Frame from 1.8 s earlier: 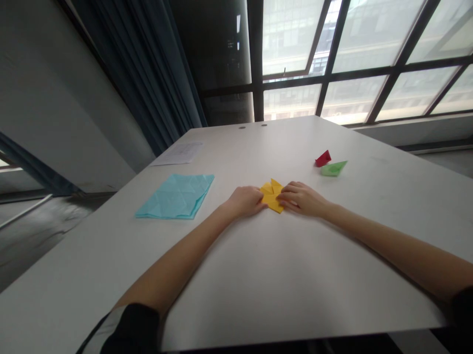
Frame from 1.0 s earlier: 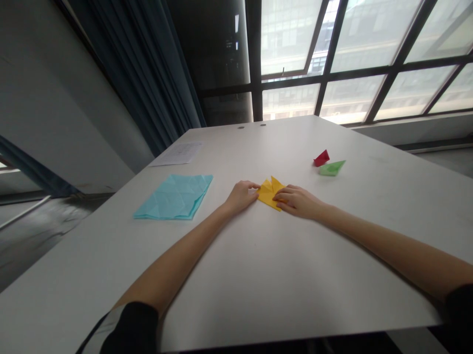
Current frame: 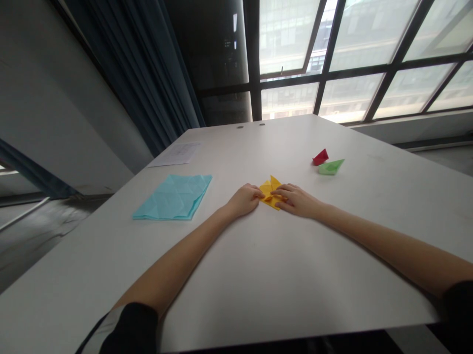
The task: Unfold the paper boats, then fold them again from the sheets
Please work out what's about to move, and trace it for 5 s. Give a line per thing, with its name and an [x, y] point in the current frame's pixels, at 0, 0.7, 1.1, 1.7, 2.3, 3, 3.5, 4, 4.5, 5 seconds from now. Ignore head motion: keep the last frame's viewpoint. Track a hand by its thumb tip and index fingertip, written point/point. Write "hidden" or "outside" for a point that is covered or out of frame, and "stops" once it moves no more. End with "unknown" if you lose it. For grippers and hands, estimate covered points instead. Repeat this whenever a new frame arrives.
yellow origami paper: [270, 193] [270, 192] [270, 192] [269, 187] [270, 173] [269, 183] [269, 192] [270, 192] [270, 193] [272, 198]
left hand: [256, 198]/[267, 199] [261, 201]/[265, 205] [257, 190]/[255, 191] [263, 193]/[258, 187] [263, 184]/[254, 177] [250, 183]/[249, 177] [259, 194]/[257, 193] [260, 195]/[256, 188] [259, 194]/[255, 192] [258, 197]/[266, 195]
right hand: [277, 204]/[270, 195] [278, 213]/[274, 208] [277, 207]/[274, 207] [277, 203]/[275, 201] [277, 189]/[280, 178] [285, 189]/[281, 189] [276, 207]/[275, 207] [284, 192]/[283, 185] [285, 190]/[286, 189] [289, 192]/[284, 193]

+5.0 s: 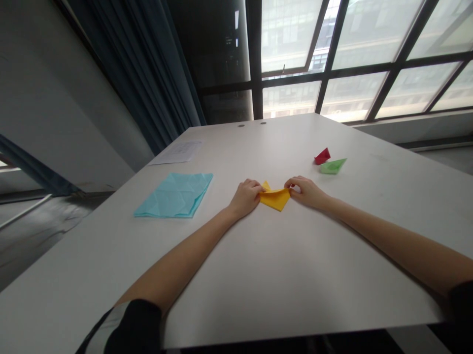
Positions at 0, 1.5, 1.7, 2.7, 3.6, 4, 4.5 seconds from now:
left hand: [260, 195]/[267, 193] [268, 199]/[267, 200] [268, 199]/[266, 199] [261, 191]/[259, 186] [262, 196]/[264, 197] stops
right hand: [291, 191]/[286, 191] [282, 200]/[271, 195] [281, 201]/[271, 195] [278, 201]/[281, 196] [279, 198]/[272, 193] [280, 207]/[277, 206] [281, 213]/[275, 207]

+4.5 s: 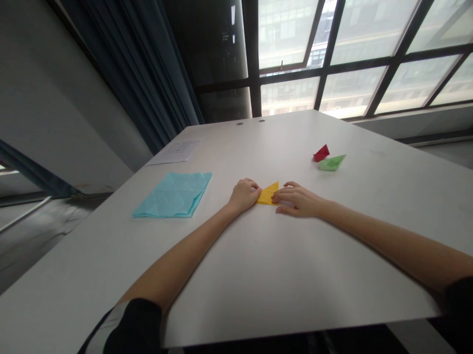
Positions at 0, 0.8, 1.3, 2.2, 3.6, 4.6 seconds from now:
yellow origami paper: [269, 195] [269, 178] [271, 183] [268, 182] [272, 195] [271, 194]
left hand: [261, 189]/[260, 192] [269, 185]/[265, 186] [274, 184]/[266, 180] [269, 187]/[266, 178] [260, 194]/[267, 190] [266, 186]/[268, 188]
right hand: [279, 211]/[273, 206] [277, 193]/[270, 189] [272, 192]/[272, 185] [275, 195]/[269, 179] [280, 192]/[272, 187] [277, 190]/[272, 183]

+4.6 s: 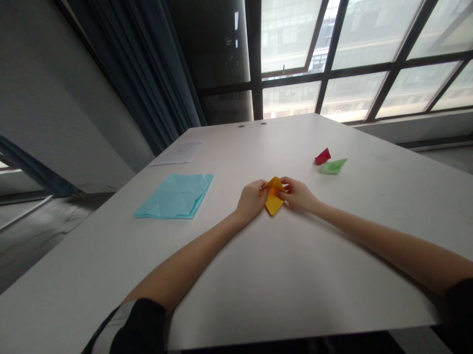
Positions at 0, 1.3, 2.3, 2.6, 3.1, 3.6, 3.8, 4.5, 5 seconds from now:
left hand: [268, 189]/[271, 190] [260, 193]/[269, 186] [269, 200]/[272, 196] [270, 202]/[271, 203] [274, 211]/[273, 203] [270, 199]/[271, 201] [266, 194]/[271, 186] [271, 200]/[275, 201] [261, 201]/[268, 201]
right hand: [279, 193]/[274, 186] [280, 193]/[275, 186] [282, 197]/[276, 197] [282, 201]/[277, 199] [282, 206]/[277, 199] [282, 197]/[280, 199] [281, 193]/[278, 193] stops

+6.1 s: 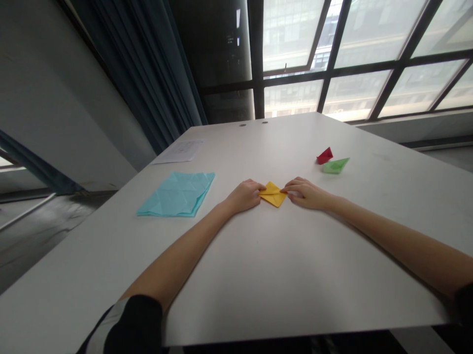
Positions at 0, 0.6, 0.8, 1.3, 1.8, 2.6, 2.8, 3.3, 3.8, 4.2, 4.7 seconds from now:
yellow origami paper: [273, 195] [277, 187] [278, 191] [277, 197] [278, 199] [279, 200] [280, 200] [279, 199] [278, 198] [279, 184] [277, 188]
left hand: [259, 197]/[267, 191] [269, 187]/[267, 191] [269, 193]/[266, 195] [266, 195]/[269, 194] [270, 199]/[273, 197] [278, 201]/[276, 198] [279, 201]/[275, 200] [278, 202]/[264, 199] [277, 202]/[261, 197] [275, 194]/[273, 192] [278, 190]/[274, 188]
right hand: [290, 196]/[279, 192] [288, 183]/[284, 180] [287, 188]/[284, 186] [289, 194]/[285, 193] [289, 198]/[285, 197] [284, 200]/[279, 197] [284, 199]/[279, 197] [283, 199]/[291, 197] [283, 200]/[281, 196] [282, 192]/[286, 189] [278, 196]/[276, 191]

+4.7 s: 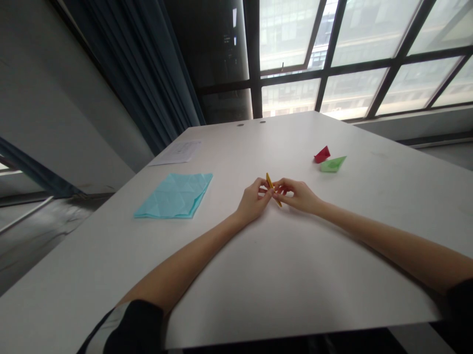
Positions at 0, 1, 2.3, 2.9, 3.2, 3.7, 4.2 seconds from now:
left hand: [275, 190]/[271, 189] [273, 192]/[266, 176] [272, 186]/[274, 187] [271, 189]/[273, 187] [270, 189]/[272, 189] [265, 189]/[267, 189] [265, 190]/[267, 190]
right hand: [274, 197]/[273, 191] [278, 190]/[275, 184] [277, 184]/[276, 185] [277, 186]/[274, 188] [277, 187]/[274, 188] [284, 189]/[281, 189] [281, 190]/[276, 190]

